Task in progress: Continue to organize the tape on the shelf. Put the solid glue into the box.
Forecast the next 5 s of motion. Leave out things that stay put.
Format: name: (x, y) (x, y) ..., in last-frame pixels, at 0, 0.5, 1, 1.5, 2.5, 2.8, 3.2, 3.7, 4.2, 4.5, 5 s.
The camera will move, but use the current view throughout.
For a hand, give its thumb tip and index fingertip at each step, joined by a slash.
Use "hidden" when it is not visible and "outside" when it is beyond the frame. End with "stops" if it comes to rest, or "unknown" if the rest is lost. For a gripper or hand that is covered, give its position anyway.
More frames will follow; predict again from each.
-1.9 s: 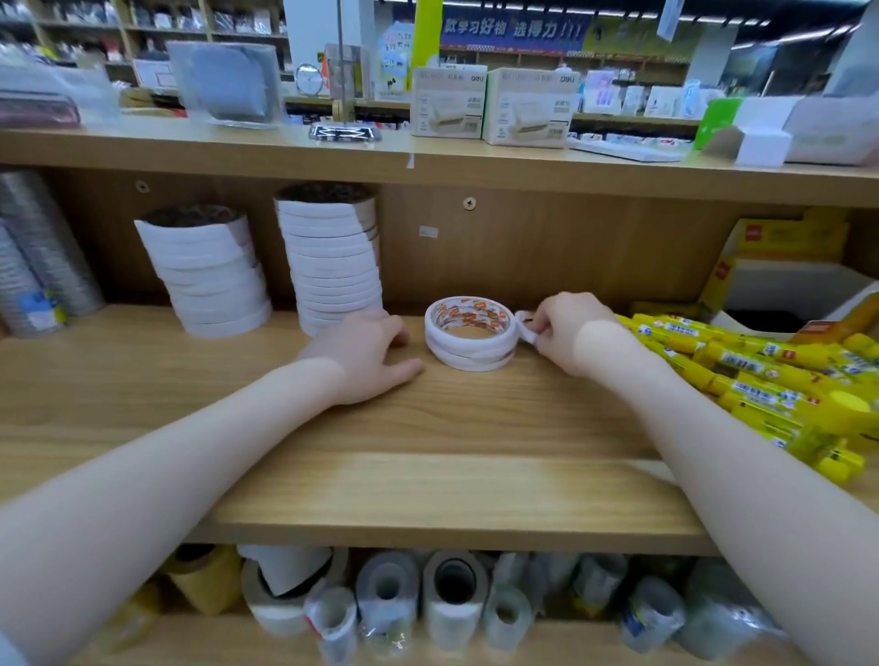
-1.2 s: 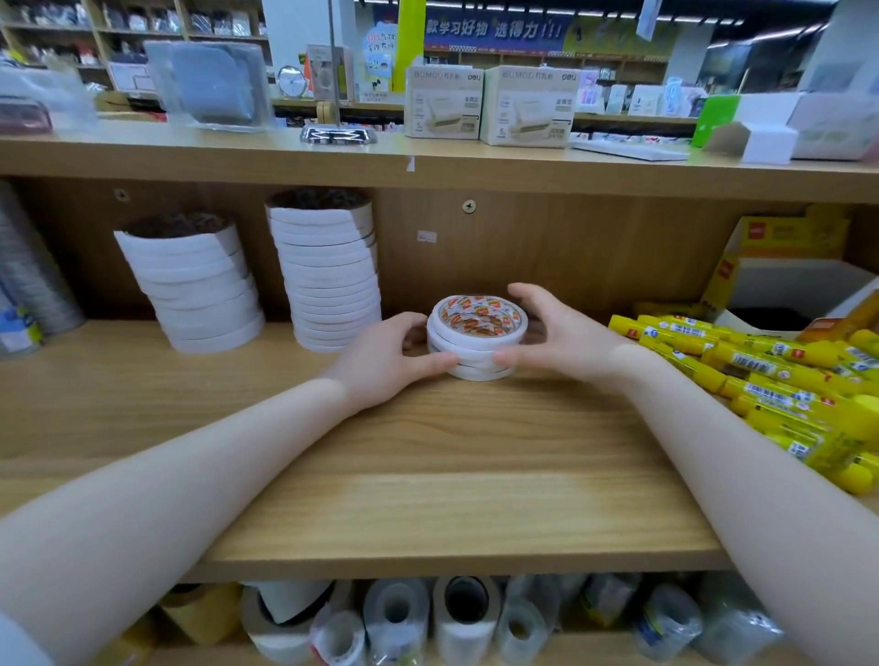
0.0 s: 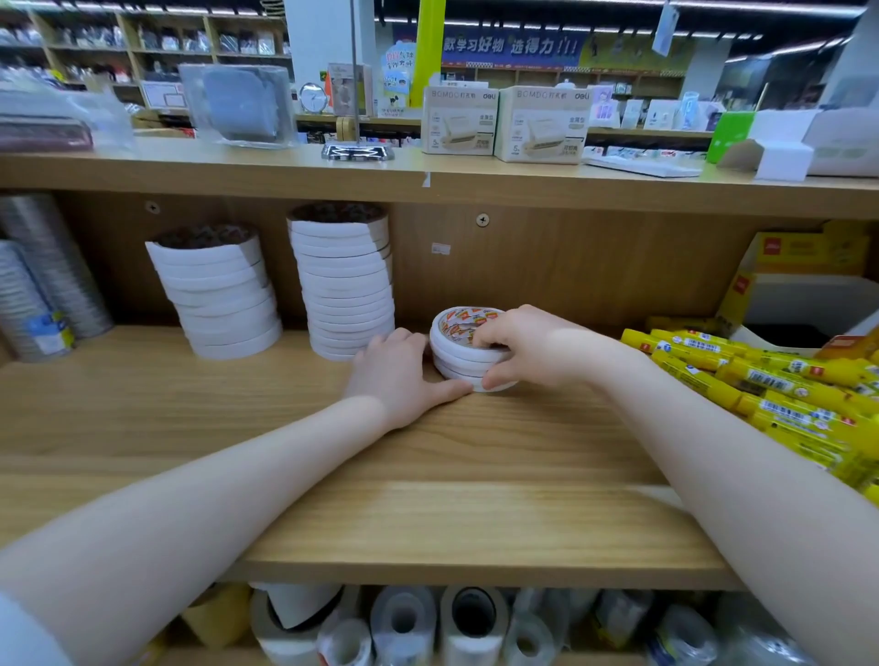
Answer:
short stack of white tape rolls: (471, 347) (470, 344) (473, 342) (480, 342) (445, 312) (427, 326) (424, 324) (423, 329) (429, 325) stops
left hand: (472, 378)/(435, 345) (477, 375)/(440, 345) (482, 377)/(441, 350) (484, 377)/(448, 345) (367, 352)/(351, 346) (366, 364)/(356, 351) (363, 362)/(353, 354) (356, 366)/(344, 362) (361, 368)/(357, 357) (447, 393)/(450, 375) (801, 457)/(728, 418)
right hand: (478, 382)/(495, 368) (481, 381)/(469, 345) (477, 384)/(494, 369) (481, 384)/(494, 365) (459, 345)/(474, 338) (433, 356)/(448, 347) (402, 345)/(418, 336) (400, 325)/(412, 329) (409, 323)/(427, 306) (498, 347)/(502, 349) (868, 352)/(844, 356)

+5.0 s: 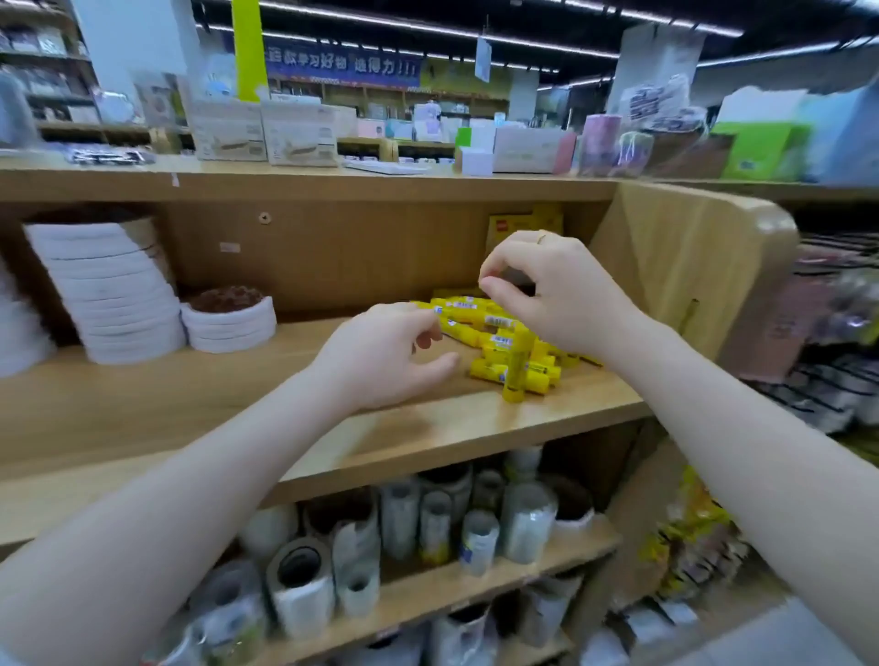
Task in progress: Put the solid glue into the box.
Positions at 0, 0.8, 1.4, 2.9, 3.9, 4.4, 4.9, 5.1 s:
yellow glue stick: hidden hidden hidden (533, 296) (503, 265) (503, 257) (498, 266) (499, 265)
bunch of yellow glue sticks: (501, 350) (530, 346) (497, 327) (472, 330) (476, 323) stops
left hand: (466, 354)/(441, 343) (557, 392)/(527, 277) (537, 354)/(548, 307) (510, 358)/(504, 329) (485, 360)/(483, 335) (475, 364)/(475, 336) (477, 361)/(473, 336) (483, 357)/(477, 333)
right hand: (483, 277)/(483, 284) (540, 336)/(539, 281) (538, 285)/(518, 282) (524, 299)/(510, 281) (504, 262)/(514, 260) (507, 251)/(514, 245) (497, 271)/(508, 266) (498, 268)/(509, 264)

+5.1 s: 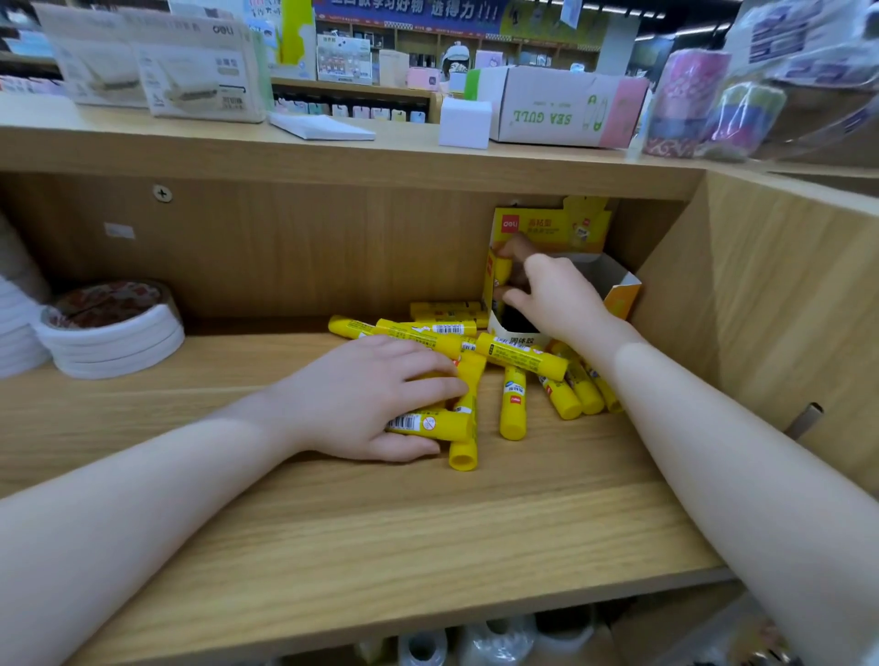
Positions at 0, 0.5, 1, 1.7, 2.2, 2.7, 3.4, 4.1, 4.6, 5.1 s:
yellow glue stick: (522, 357) (516, 357) (534, 251) (522, 259) (507, 259) (502, 261) hidden hidden hidden hidden
yellow glue stick: hidden hidden (494, 353) (494, 353) (494, 353) (494, 353) (480, 349) (548, 272) (535, 283) (519, 276)
left hand: (434, 435)/(444, 386) (450, 439)/(463, 386) (448, 436)/(460, 384) (437, 428)/(451, 385) (437, 423)/(452, 378) (438, 424)/(454, 373) (447, 426)/(462, 376) (449, 435)/(462, 381) (448, 426)/(456, 382) (429, 422)/(442, 381)
right hand: (499, 286)/(517, 280) (513, 372)/(508, 342) (567, 235)/(565, 219) (529, 263)/(526, 239) (523, 255)/(509, 239) (535, 263)/(496, 240) (487, 349)/(466, 327) (545, 259)/(543, 229) (533, 273)/(535, 258) (537, 263)/(524, 245)

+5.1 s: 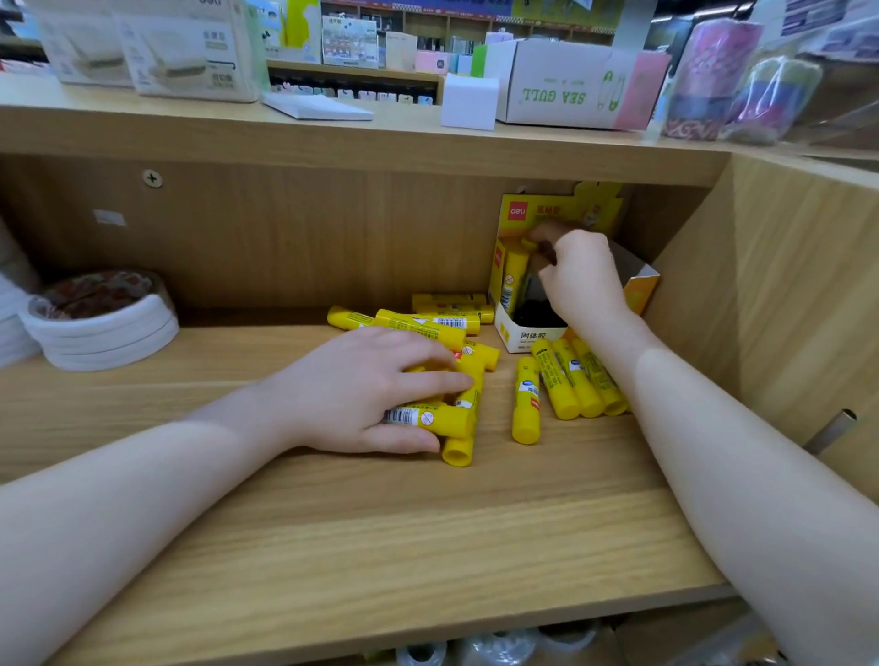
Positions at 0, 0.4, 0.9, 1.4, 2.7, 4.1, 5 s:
yellow glue stick: (526, 401) (526, 401) (502, 401) (551, 270) (542, 280) stops
yellow glue stick: (555, 380) (555, 380) (555, 380) (555, 380) (541, 384) (559, 280) (559, 280)
yellow glue stick: (577, 379) (577, 379) (577, 379) (577, 379) (577, 379) (577, 379) (591, 284)
left hand: (429, 421)/(444, 378) (445, 426)/(455, 374) (448, 428)/(461, 378) (449, 424)/(463, 376) stops
right hand: (546, 254)/(532, 235) (555, 271)/(542, 249) (502, 398)/(470, 382) (562, 251)/(572, 231) (508, 369)/(521, 336) (577, 250)/(574, 249) (627, 252)/(614, 239)

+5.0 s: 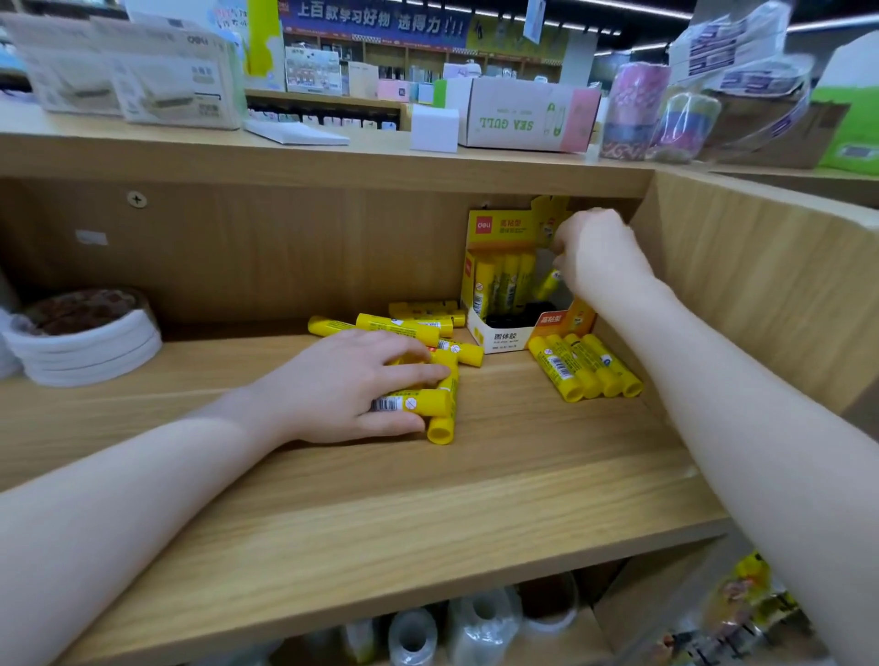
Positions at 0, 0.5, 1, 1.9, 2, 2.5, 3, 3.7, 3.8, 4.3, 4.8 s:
yellow glue stick: (574, 367) (574, 367) (574, 367) (571, 250) (560, 240) (552, 279) (554, 283) (560, 287) stops
yellow glue stick: (593, 365) (593, 365) (593, 365) (593, 365) (593, 365) (593, 365) (593, 365) (593, 365) (593, 365) (593, 365) (610, 397)
right hand: (579, 256)/(567, 246) (573, 256)/(562, 255) (554, 268)/(553, 259) (571, 230)/(581, 203) (568, 230)/(582, 208) (571, 258)/(566, 263) (585, 258)/(580, 258) (603, 265)/(587, 257) (602, 262)/(588, 255) (587, 276)/(578, 275) (572, 340)/(581, 336)

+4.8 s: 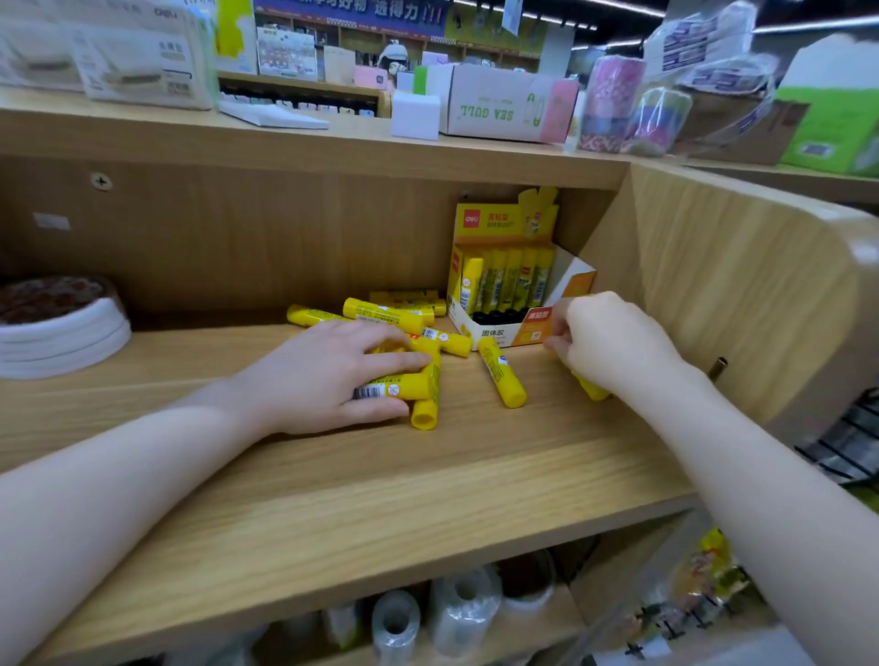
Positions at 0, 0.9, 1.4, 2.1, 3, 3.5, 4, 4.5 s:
yellow glue stick: (501, 372) (501, 372) (501, 372) (501, 372) (510, 269) (501, 287) (506, 269) hidden
yellow glue stick: (588, 380) (509, 280) (487, 281) (484, 274) (484, 274) (484, 274) (484, 274) hidden
yellow glue stick: (446, 342) (446, 342) (446, 342) (446, 342) (446, 342) (446, 342) (437, 334) (475, 269)
right hand: (551, 327)/(560, 323) (511, 272)/(503, 254) (486, 259)/(496, 243) (507, 295)/(478, 289) (503, 261)/(511, 224) (514, 273)/(509, 254) (436, 318)/(421, 315) (483, 283)/(469, 229)

